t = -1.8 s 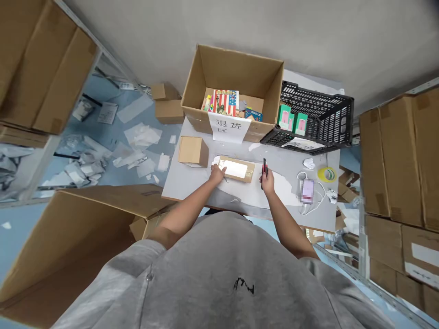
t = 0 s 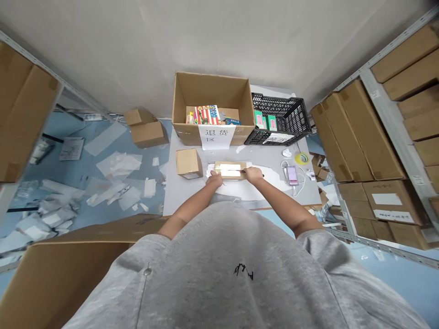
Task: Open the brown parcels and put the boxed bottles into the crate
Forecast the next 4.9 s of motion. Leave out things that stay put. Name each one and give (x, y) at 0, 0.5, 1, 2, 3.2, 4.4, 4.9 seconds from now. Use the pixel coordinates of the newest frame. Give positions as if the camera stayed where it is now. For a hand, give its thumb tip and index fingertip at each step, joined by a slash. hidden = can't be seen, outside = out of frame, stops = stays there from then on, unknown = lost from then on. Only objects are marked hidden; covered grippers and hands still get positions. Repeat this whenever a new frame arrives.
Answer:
red and black utility knife: (244, 171) (258, 172) (254, 175) (244, 181) (240, 180) (255, 175) (253, 178)
left hand: (219, 172)/(215, 175) (219, 172)/(215, 175) (225, 172)/(222, 161) (241, 171)/(240, 163) (242, 167)/(237, 164) (247, 178)/(243, 170) (247, 180)/(243, 173)
right hand: (248, 175)/(245, 173) (260, 176)/(258, 175) unknown

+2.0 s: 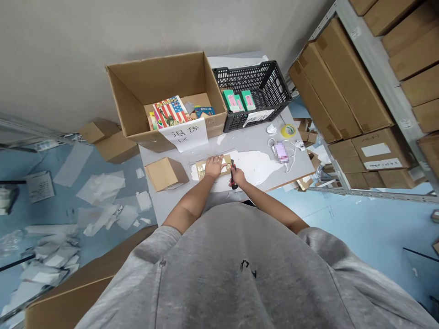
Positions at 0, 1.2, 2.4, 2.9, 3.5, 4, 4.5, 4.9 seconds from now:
red and black utility knife: (233, 175) (228, 174) (243, 165) (241, 169) (242, 169) (244, 167) (234, 166) (241, 159)
left hand: (227, 164)/(224, 156) (227, 160)/(221, 157) (235, 170)/(228, 162) (236, 172)/(230, 166) (235, 172)/(231, 167) (228, 175)/(229, 156) (213, 156)/(199, 156) (222, 165)/(211, 162)
right hand: (231, 165)/(230, 172) (229, 167)/(225, 172) (238, 160)/(237, 159) (240, 168)/(237, 163) (239, 169)/(236, 165) (242, 168)/(242, 163) (225, 177)/(233, 163) (232, 161)/(238, 158)

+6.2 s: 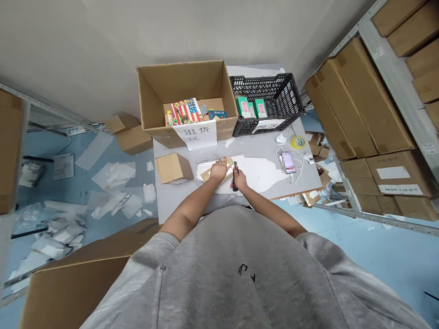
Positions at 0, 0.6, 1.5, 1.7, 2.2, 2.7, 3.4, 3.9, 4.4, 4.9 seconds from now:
red and black utility knife: (235, 175) (234, 171) (245, 165) (243, 165) (248, 175) (246, 178) (250, 167) (244, 165) (247, 170) (247, 170)
left hand: (229, 166)/(224, 157) (228, 163)/(222, 157) (231, 169)/(233, 161) (234, 172)/(234, 164) (237, 179)/(233, 171) (238, 179)/(233, 172) (229, 178)/(224, 169) (215, 179)/(214, 177) (215, 184)/(216, 180) (212, 173)/(206, 167)
right hand: (234, 168)/(232, 172) (232, 165)/(231, 170) (237, 164)/(242, 164) (234, 166)/(240, 165) (245, 170)/(244, 164) (244, 176)/(241, 171) (251, 172)/(250, 161) (246, 163)/(243, 159) (229, 175)/(231, 163) (231, 171)/(232, 158)

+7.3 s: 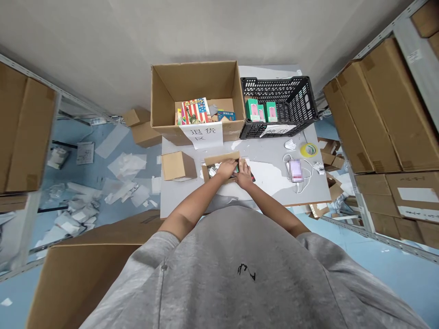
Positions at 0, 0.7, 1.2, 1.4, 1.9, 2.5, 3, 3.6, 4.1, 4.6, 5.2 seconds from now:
green and pink bottle box: hidden hidden (235, 170) (234, 171) (233, 167) (223, 161) (212, 156) (228, 158) (231, 158) (242, 167) (237, 177)
left hand: (233, 169)/(236, 167) (237, 171)/(238, 161) (236, 172)/(235, 164) (235, 174)/(236, 164) (231, 173)/(232, 160) (219, 163)/(216, 148) (196, 161)/(194, 151) (227, 178)/(224, 165) (234, 174)/(221, 159) (248, 179)/(236, 167) (239, 188)/(228, 173)
right hand: (235, 182)/(232, 175) (237, 181)/(239, 156) (235, 180)/(235, 154) (235, 181)/(236, 155) (235, 181)/(237, 155) (240, 172)/(234, 159) (241, 163)/(237, 153) (233, 155)/(240, 140) (225, 164)/(236, 147) (259, 153)/(253, 138) (250, 162)/(242, 157)

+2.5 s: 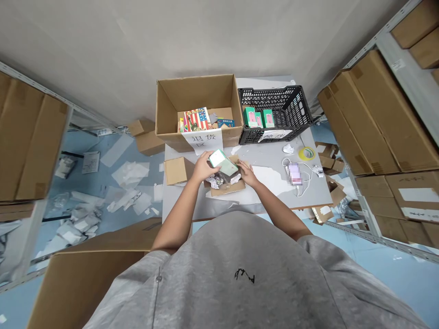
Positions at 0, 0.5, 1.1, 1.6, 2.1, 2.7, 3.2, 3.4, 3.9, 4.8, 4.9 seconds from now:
green and pink bottle box: (224, 165) (213, 160) (228, 162) (231, 161) (241, 170) (237, 179) (234, 182) (231, 183) (228, 181) stops
left hand: (220, 167)/(217, 153) (198, 165)/(196, 156) (228, 181)/(225, 169) (234, 177)/(221, 163) (248, 181)/(236, 170) (239, 190)/(228, 176) (236, 192)/(226, 179) (234, 194)/(224, 178) (231, 190)/(223, 176) (227, 191)/(219, 176) (228, 192)/(220, 177)
right hand: (240, 176)/(235, 164) (241, 166)/(237, 157) (232, 159)/(239, 145) (225, 167)/(235, 151) (257, 155)/(251, 142) (248, 164)/(240, 160) (246, 166)/(233, 159) (246, 154)/(231, 144) (239, 159)/(233, 163) (238, 169)/(231, 164) (239, 172)/(228, 163)

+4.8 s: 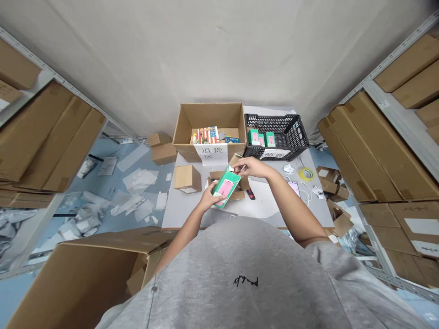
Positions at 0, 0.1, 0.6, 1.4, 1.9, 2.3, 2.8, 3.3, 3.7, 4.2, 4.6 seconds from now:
green and pink bottle box: (226, 187) (227, 187) (225, 187) (227, 190) (225, 187) (226, 190) (215, 177) stops
cream white bottle: hidden hidden hidden (238, 174) (240, 162) (248, 159) (251, 163) (242, 170) (240, 174) (241, 175) (242, 176)
left hand: (227, 197)/(221, 184) (227, 198)/(222, 185) (226, 196)/(221, 185) (225, 201)/(222, 187) (223, 193)/(221, 186) (224, 197)/(223, 189) (215, 183)/(214, 179) (217, 179)/(217, 176) (217, 179)/(216, 178) stops
right hand: (237, 176)/(232, 172) (238, 179)/(230, 171) (230, 173)/(229, 171) (236, 182)/(231, 176) (242, 161)/(244, 151) (255, 145)/(254, 145) (253, 155)/(251, 153) (241, 169)/(241, 164) (243, 167)/(239, 168) stops

